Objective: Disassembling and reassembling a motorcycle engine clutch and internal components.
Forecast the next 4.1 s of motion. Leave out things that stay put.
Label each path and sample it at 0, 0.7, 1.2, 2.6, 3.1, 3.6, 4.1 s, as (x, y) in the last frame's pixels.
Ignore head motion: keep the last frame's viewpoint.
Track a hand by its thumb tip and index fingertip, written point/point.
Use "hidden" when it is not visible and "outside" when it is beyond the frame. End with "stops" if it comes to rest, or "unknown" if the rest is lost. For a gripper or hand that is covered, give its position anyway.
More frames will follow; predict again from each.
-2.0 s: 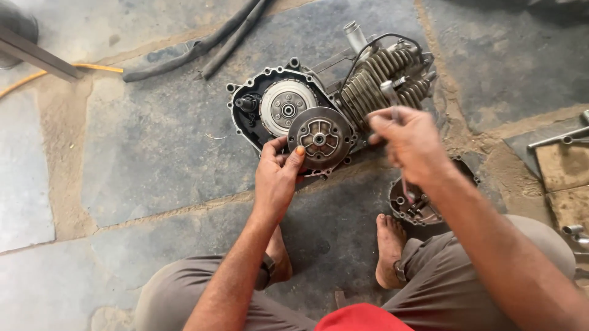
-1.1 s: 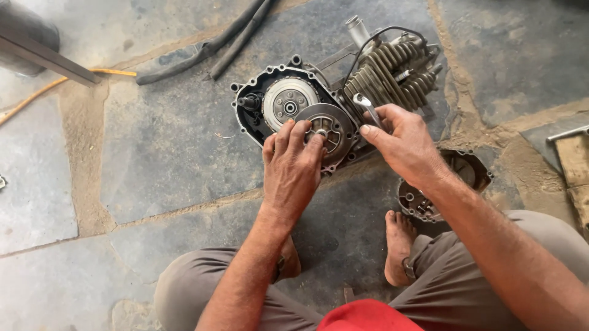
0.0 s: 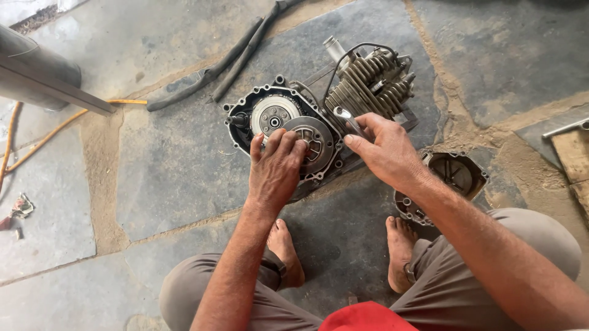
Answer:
short steel ring spanner: (366, 145) (386, 154) (363, 183) outside outside outside (462, 182)
small round ribbed metal cover: (305, 144) (272, 123) (336, 179) (360, 204) (406, 206) (421, 200) (421, 200)
left hand: (295, 152)/(301, 143) (270, 133)/(271, 132) (346, 199)/(350, 187) (366, 205)/(357, 209) (398, 215)/(406, 203) (376, 170)/(377, 159) (301, 156)/(288, 137)
right hand: (349, 138)/(353, 131) (362, 130)/(359, 125) (350, 196)/(350, 193) outside (559, 74)/(541, 76) (486, 59)/(473, 51) (434, 129)/(425, 129)

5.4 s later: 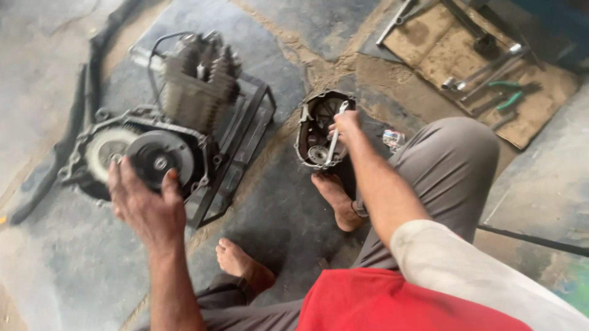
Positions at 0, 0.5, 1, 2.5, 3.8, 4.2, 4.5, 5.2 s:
short steel ring spanner: (336, 134) (320, 125) stops
long steel ring spanner: (488, 67) (488, 67) (481, 19) outside (123, 268) (126, 235) (134, 199) (103, 135)
small steel shaft nut: (160, 163) (160, 163) (160, 163) (160, 163) (160, 163) (129, 183) (139, 178) (140, 173)
right hand: (334, 114)/(333, 113) (330, 15)/(330, 16) (437, 59)/(441, 52) outside (191, 204)/(198, 213) (200, 180)/(212, 186) (200, 161)/(213, 154) (176, 95)/(177, 99)

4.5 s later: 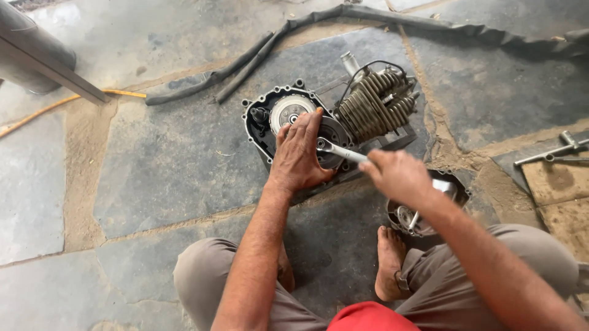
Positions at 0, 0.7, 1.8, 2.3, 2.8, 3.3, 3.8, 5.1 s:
long steel ring spanner: (385, 166) (390, 112) (449, 129) (448, 124) (431, 132) (442, 136) (434, 177) (463, 182)
left hand: (334, 172)/(315, 108) (324, 158)/(311, 127) (338, 154)/(323, 138) (332, 150)/(324, 141) (336, 156)/(324, 139) (335, 149)/(325, 139) (331, 150)/(318, 143) (337, 141)/(329, 121)
right hand: (363, 165)/(370, 167) (385, 107)/(382, 110) (450, 117)/(441, 113) (446, 118)/(437, 115) (431, 126)/(424, 123) (453, 126)/(447, 123) (444, 171)/(438, 171) (524, 61)/(518, 65)

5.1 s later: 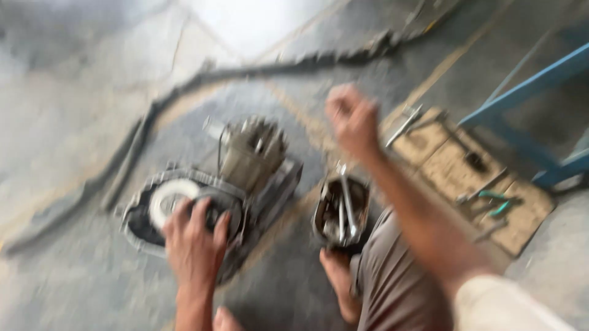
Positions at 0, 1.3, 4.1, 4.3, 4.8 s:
left hand: (224, 220)/(206, 205) (217, 255)/(180, 233) unknown
right hand: (331, 100)/(330, 105) (209, 239)/(211, 231) (217, 244)/(218, 226) (222, 231)/(220, 222) (207, 214)/(209, 213)

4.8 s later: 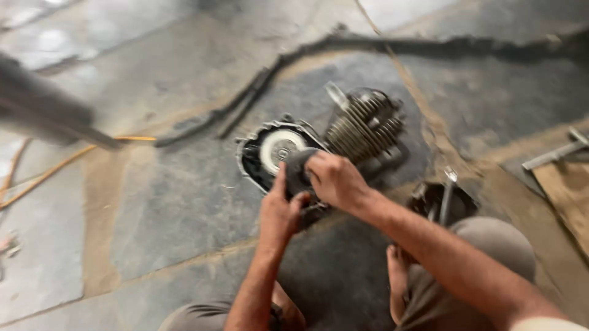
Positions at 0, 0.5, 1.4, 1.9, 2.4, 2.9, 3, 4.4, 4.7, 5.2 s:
dark round clutch drum: (310, 173) (310, 173) (310, 173) (310, 173) (310, 173) (312, 180) (314, 180) stops
small steel shaft nut: hidden (458, 150) (417, 222) hidden hidden hidden hidden hidden hidden hidden
left hand: (308, 197)/(281, 163) (309, 198)/(286, 165) (308, 196)/(288, 160) (310, 192)/(289, 157) (305, 188)/(286, 160) (298, 177)/(287, 173) (294, 176)/(286, 174) (309, 185)/(294, 174) (313, 185)/(295, 175) (316, 179)/(294, 175)
right hand: (314, 172)/(316, 171) (462, 153)/(454, 144) (418, 227)/(413, 218) (440, 165)/(437, 158) (351, 161)/(350, 155) (329, 161)/(330, 152) (333, 165)/(327, 149) (315, 177)/(321, 161) (318, 176)/(323, 163) (321, 174)/(323, 168)

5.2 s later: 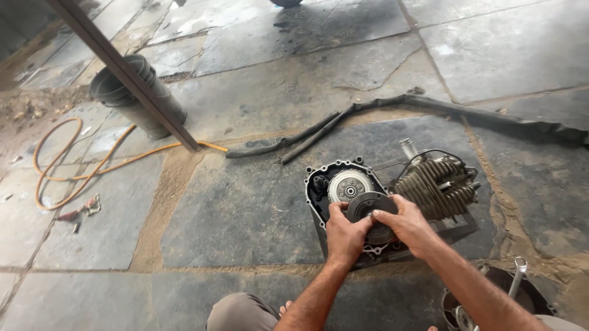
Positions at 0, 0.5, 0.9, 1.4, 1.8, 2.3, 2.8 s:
dark round clutch drum: (373, 217) (372, 217) (372, 219) (372, 218) (369, 214) (372, 218) (431, 191)
left hand: (371, 216)/(349, 207) (370, 215)/(350, 206) (370, 217)/(351, 205) (369, 216)/(351, 205) (366, 214)/(345, 200) (368, 216)/(350, 204) (335, 198)/(335, 190)
right hand: (375, 212)/(376, 206) (375, 213)/(378, 204) (376, 212)/(377, 205) (377, 211)/(378, 206) (376, 210)/(375, 204) (382, 212)/(379, 205) (445, 187)/(433, 173)

